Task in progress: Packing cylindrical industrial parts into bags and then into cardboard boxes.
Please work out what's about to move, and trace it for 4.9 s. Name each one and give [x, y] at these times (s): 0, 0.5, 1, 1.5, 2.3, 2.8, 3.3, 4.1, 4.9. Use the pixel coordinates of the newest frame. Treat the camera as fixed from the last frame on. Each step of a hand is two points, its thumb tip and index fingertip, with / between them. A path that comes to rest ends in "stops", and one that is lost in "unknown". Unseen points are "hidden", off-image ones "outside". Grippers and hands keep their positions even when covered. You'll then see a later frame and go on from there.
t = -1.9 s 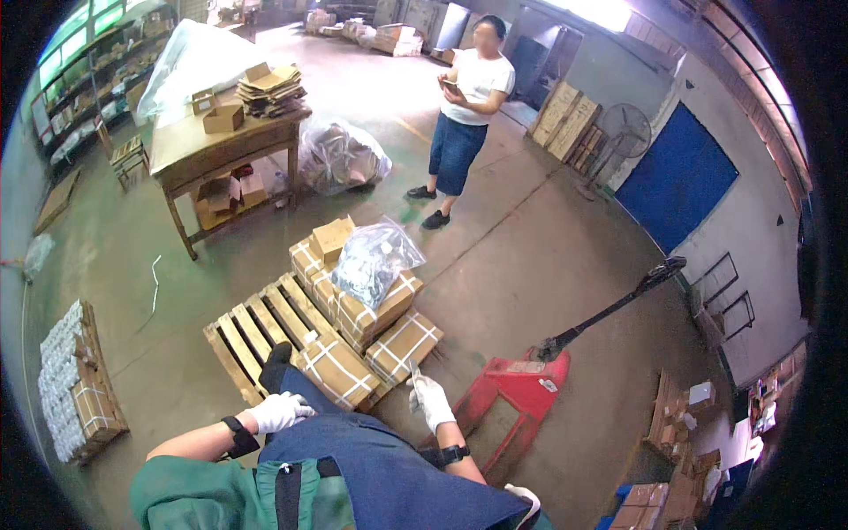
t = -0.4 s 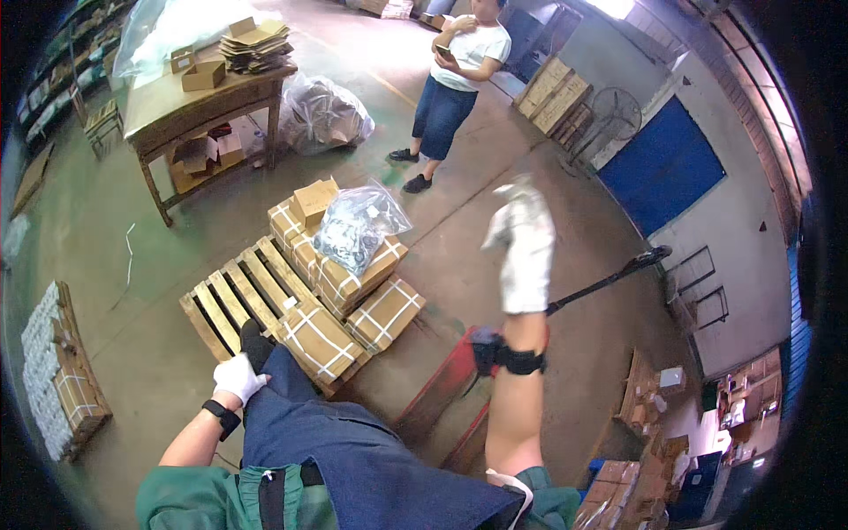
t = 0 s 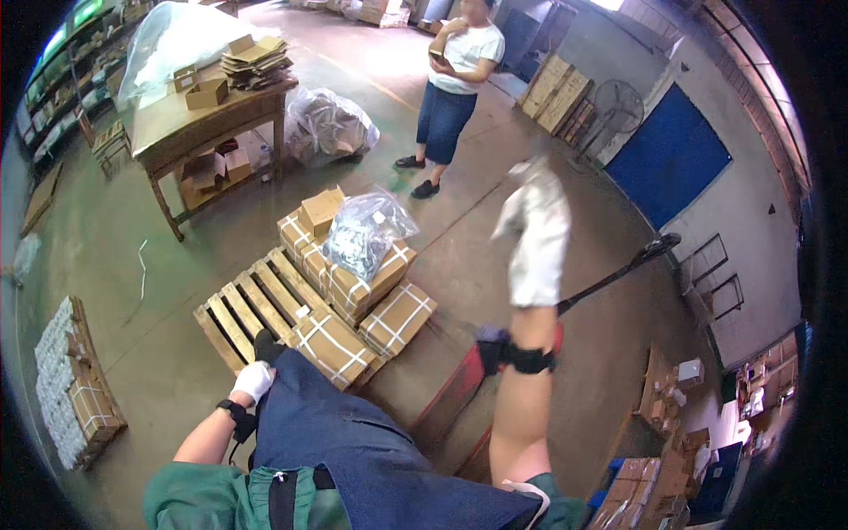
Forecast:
utility knife: [539, 148] [420, 385] [414, 381] [409, 378] [417, 403] [418, 447] [402, 409] [544, 136] [385, 400]
left hand: [275, 370]/[268, 374] [292, 350]/[289, 347] [323, 391]/[323, 386] [292, 386]/[289, 386] [373, 253]/[385, 229] [333, 398]/[335, 388] [318, 404]/[319, 402] [311, 387]/[312, 384] [323, 322]/[323, 320]
right hand: [535, 181]/[519, 174] [424, 387]/[422, 393] [430, 453]/[432, 467] [405, 372]/[406, 385] [416, 402]/[412, 412] [414, 440]/[410, 457] [400, 412]/[397, 418] [541, 155]/[531, 149] [386, 405]/[383, 407]

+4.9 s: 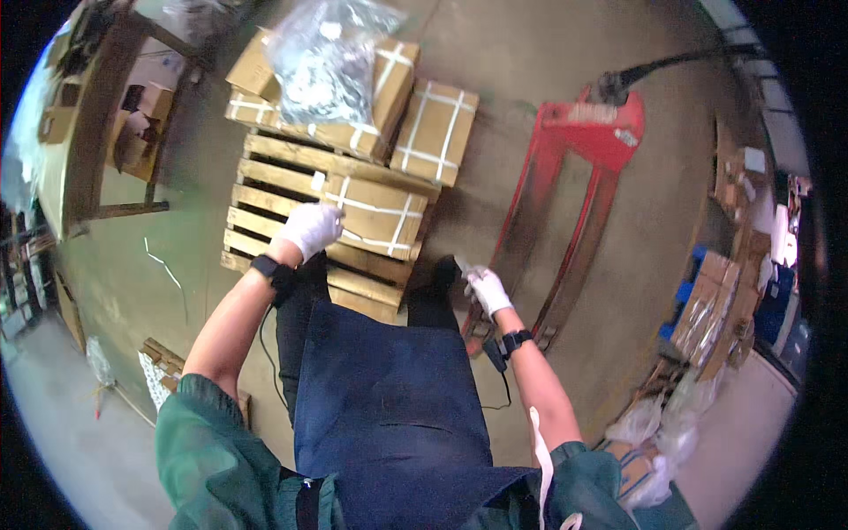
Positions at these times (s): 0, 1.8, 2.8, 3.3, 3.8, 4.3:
utility knife: [464, 266] [424, 221] [461, 263] [442, 287] [381, 313] [360, 339]
left hand: [339, 225]/[338, 218] [399, 217]/[398, 217] [370, 282]/[366, 284] [375, 346]/[370, 341] [297, 391]/[296, 365] [223, 397]/[210, 388]
right hand: [467, 274]/[464, 275] [422, 219]/[428, 224] [461, 259]/[471, 276] [445, 299]/[450, 300] [378, 319]/[378, 322] [352, 342]/[365, 343]

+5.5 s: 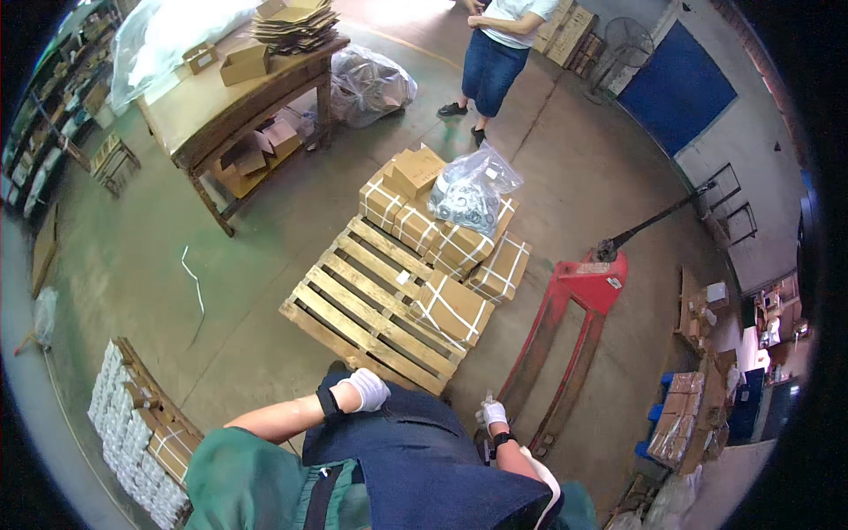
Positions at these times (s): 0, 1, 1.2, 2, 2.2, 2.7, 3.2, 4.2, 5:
utility knife: [488, 399] [499, 366] [491, 362] [442, 345] [431, 343] [436, 342] [424, 374] [447, 360] [401, 332]
left hand: [378, 401]/[380, 397] [414, 354]/[412, 347] [374, 385]/[374, 380] [406, 354]/[407, 347] [417, 342]/[420, 338] [423, 335]/[417, 338] [425, 346]/[419, 351] [392, 380]/[391, 377] [387, 387]/[385, 383]
right hand: [485, 392]/[478, 404] [498, 365]/[498, 372] [489, 360]/[489, 367] [442, 347]/[443, 349] [433, 344]/[434, 345] [438, 345]/[438, 345] [424, 373]/[426, 384] [451, 359]/[448, 359] [405, 331]/[403, 334]

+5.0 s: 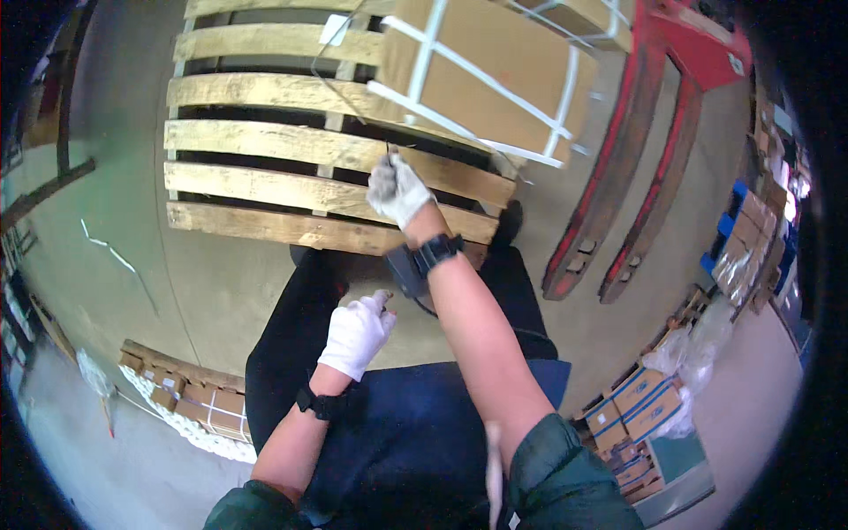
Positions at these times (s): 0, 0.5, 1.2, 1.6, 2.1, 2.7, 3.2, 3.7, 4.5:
utility knife: [390, 155] [431, 147] [625, 427] [624, 317] [612, 337] hidden hidden [735, 430] hidden
left hand: [394, 311]/[390, 298] [380, 320]/[376, 303] [415, 496]/[400, 474] [444, 519]/[431, 500] [420, 509]/[400, 485] outside/[423, 517] outside [414, 529]/[405, 501] outside/[400, 523]
right hand: [398, 147]/[395, 160] [438, 142]/[433, 193] [624, 441]/[598, 427] [616, 329]/[592, 333] [605, 344]/[590, 345] unknown

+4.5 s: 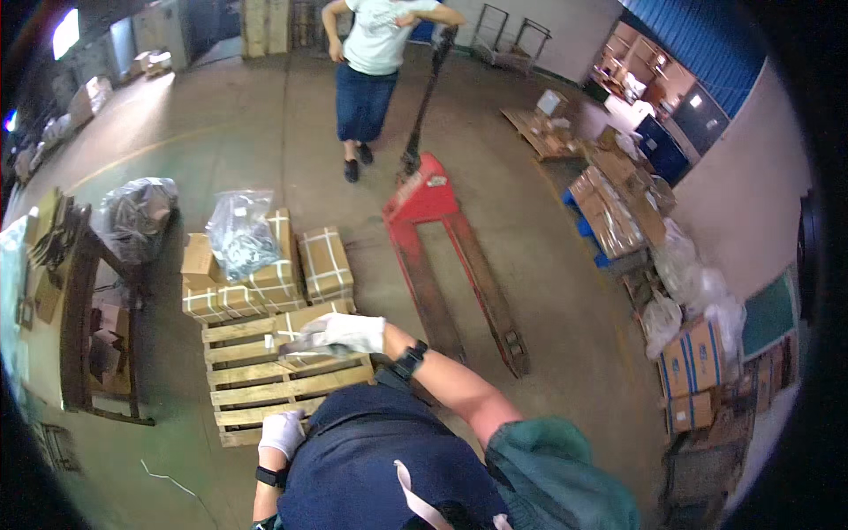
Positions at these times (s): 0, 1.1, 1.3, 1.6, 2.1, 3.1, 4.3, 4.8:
utility knife: [289, 346] [397, 360] [450, 238] [394, 331] [417, 375] [417, 366] [395, 376] [397, 375]
left hand: [311, 422]/[305, 417] [324, 428]/[315, 424] [323, 428]/[315, 421] [321, 431]/[312, 423] [329, 423]/[320, 419] [335, 437]/[331, 434] [323, 435]/[316, 427] [325, 433]/[315, 426]
right hand: [325, 344]/[320, 345] [409, 363]/[413, 369] [447, 255]/[442, 247] [403, 337]/[396, 331] [428, 377]/[432, 385] [424, 365]/[423, 372] [403, 376]/[404, 383] [405, 376]/[405, 383]

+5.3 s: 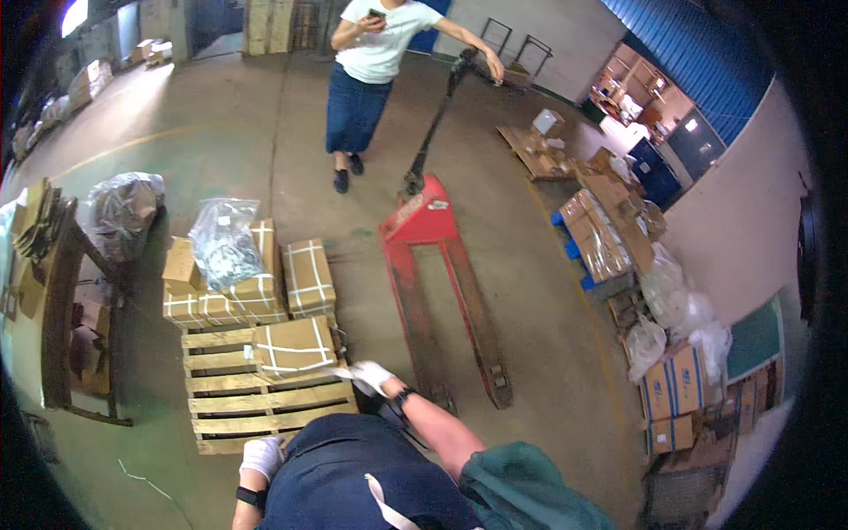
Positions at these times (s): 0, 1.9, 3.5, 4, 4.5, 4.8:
utility knife: [343, 374] [387, 212] [368, 392] [385, 388] [334, 308] [314, 283]
left hand: [283, 452]/[277, 448] [277, 456]/[268, 449] [283, 460]/[278, 457] [303, 450]/[302, 450] [316, 446]/[312, 446] [312, 432]/[309, 431]
right hand: [337, 377]/[343, 383] [395, 257]/[388, 239] [378, 396]/[377, 400] [388, 391]/[386, 395] [323, 308]/[326, 316] [332, 339]/[333, 340]

